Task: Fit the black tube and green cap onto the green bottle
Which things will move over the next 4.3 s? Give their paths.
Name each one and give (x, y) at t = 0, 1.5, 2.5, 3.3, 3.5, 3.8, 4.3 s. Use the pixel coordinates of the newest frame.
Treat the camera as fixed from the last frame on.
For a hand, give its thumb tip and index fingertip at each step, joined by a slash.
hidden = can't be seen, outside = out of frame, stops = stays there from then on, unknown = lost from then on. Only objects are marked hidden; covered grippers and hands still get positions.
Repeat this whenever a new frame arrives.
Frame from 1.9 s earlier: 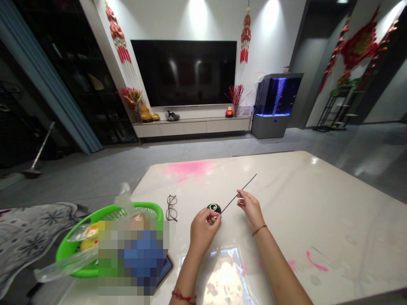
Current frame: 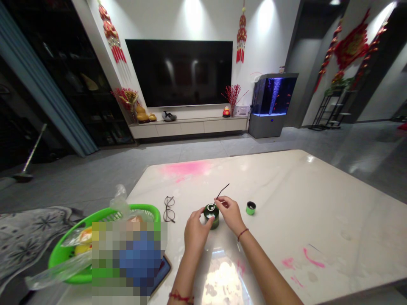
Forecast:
green glass bottle: (211, 215) (211, 215) (210, 207) (207, 198) (207, 194) (206, 191) (206, 187)
thin black tube: (221, 192) (219, 192) (221, 186) (219, 179) (218, 177) (217, 174) (216, 171)
left hand: (211, 216)/(206, 208) (203, 208)/(207, 209) (205, 217)/(206, 216) (207, 217)/(208, 217) (209, 219)/(209, 217) (210, 220)/(210, 218) (212, 221)/(211, 219)
right hand: (216, 200)/(214, 201) (210, 228)/(210, 208) (210, 217)/(211, 202) (208, 206)/(211, 196) (208, 203)/(211, 193) (206, 200)/(210, 191) (204, 196)/(210, 187)

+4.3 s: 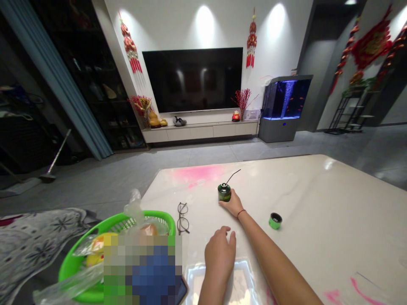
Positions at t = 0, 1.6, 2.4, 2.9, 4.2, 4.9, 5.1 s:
thin black tube: (232, 175) hidden (228, 174) (228, 173) (220, 176) (216, 174) (216, 174)

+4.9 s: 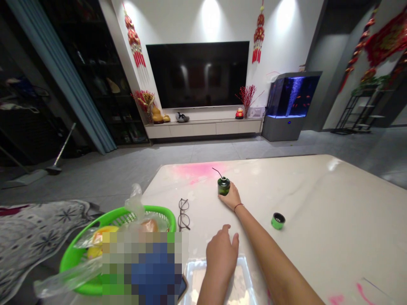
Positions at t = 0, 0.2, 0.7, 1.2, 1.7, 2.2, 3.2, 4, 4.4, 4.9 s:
thin black tube: (218, 171) (219, 171) (218, 171) (216, 168) (217, 167) (218, 166) stops

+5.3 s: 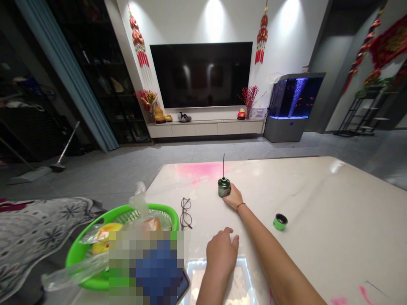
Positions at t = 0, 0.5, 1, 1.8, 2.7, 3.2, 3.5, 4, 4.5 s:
thin black tube: (224, 166) (223, 165) (223, 165) (223, 165) (223, 166) (220, 167) (219, 165) (259, 189) hidden
left hand: (235, 236)/(233, 231) (236, 235)/(231, 228) (230, 231)/(225, 224) (223, 230)/(219, 203) (229, 224)/(232, 230) (231, 228)/(233, 231) stops
right hand: (225, 197)/(225, 187) (224, 200)/(228, 183) (232, 212)/(239, 196) (245, 216)/(241, 193) (222, 177)/(221, 175) (223, 177)/(222, 178) (223, 173)/(221, 174) (258, 190)/(256, 191) unknown

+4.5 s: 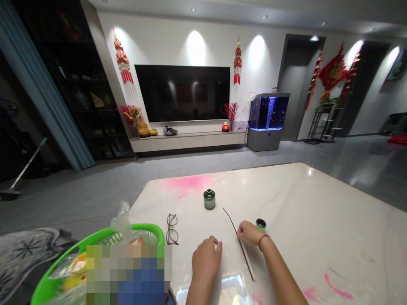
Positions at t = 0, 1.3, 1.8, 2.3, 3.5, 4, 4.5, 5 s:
green glass bottle: (209, 199) (209, 199) (209, 199) (209, 199) (224, 244) (226, 245) (224, 240) (222, 238)
shiny green cap: (261, 225) (259, 232) (227, 202) (209, 192) (222, 230) (226, 231) (224, 228) (223, 225)
left hand: (219, 242)/(218, 246) (222, 247)/(221, 248) (221, 245)/(220, 248) (220, 247)/(219, 248) (218, 258)/(209, 240) (232, 260)/(224, 237) (230, 253)/(222, 233) (228, 249)/(218, 232)

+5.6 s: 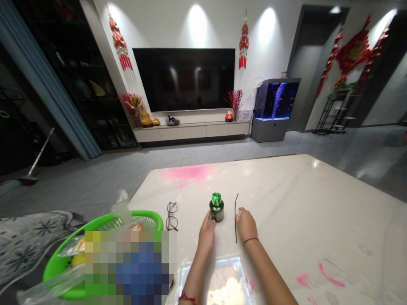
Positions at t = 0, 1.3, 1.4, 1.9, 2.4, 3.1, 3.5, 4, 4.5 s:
green glass bottle: (217, 211) (219, 208) (219, 208) (219, 208) (219, 208) (219, 206) (219, 207) (217, 216) (219, 227)
thin black tube: (235, 218) (229, 212) stops
shiny green cap: (216, 199) (219, 195) (219, 195) (219, 195) (219, 195) (219, 195) (219, 196) (217, 204) (218, 214)
right hand: (238, 215)/(238, 210) (234, 215)/(231, 218) (236, 213)/(234, 220) (253, 198)/(251, 218) (240, 200)/(239, 225) (217, 209)/(222, 195) (217, 210)/(222, 197) (216, 220)/(219, 204) (221, 233)/(219, 214)

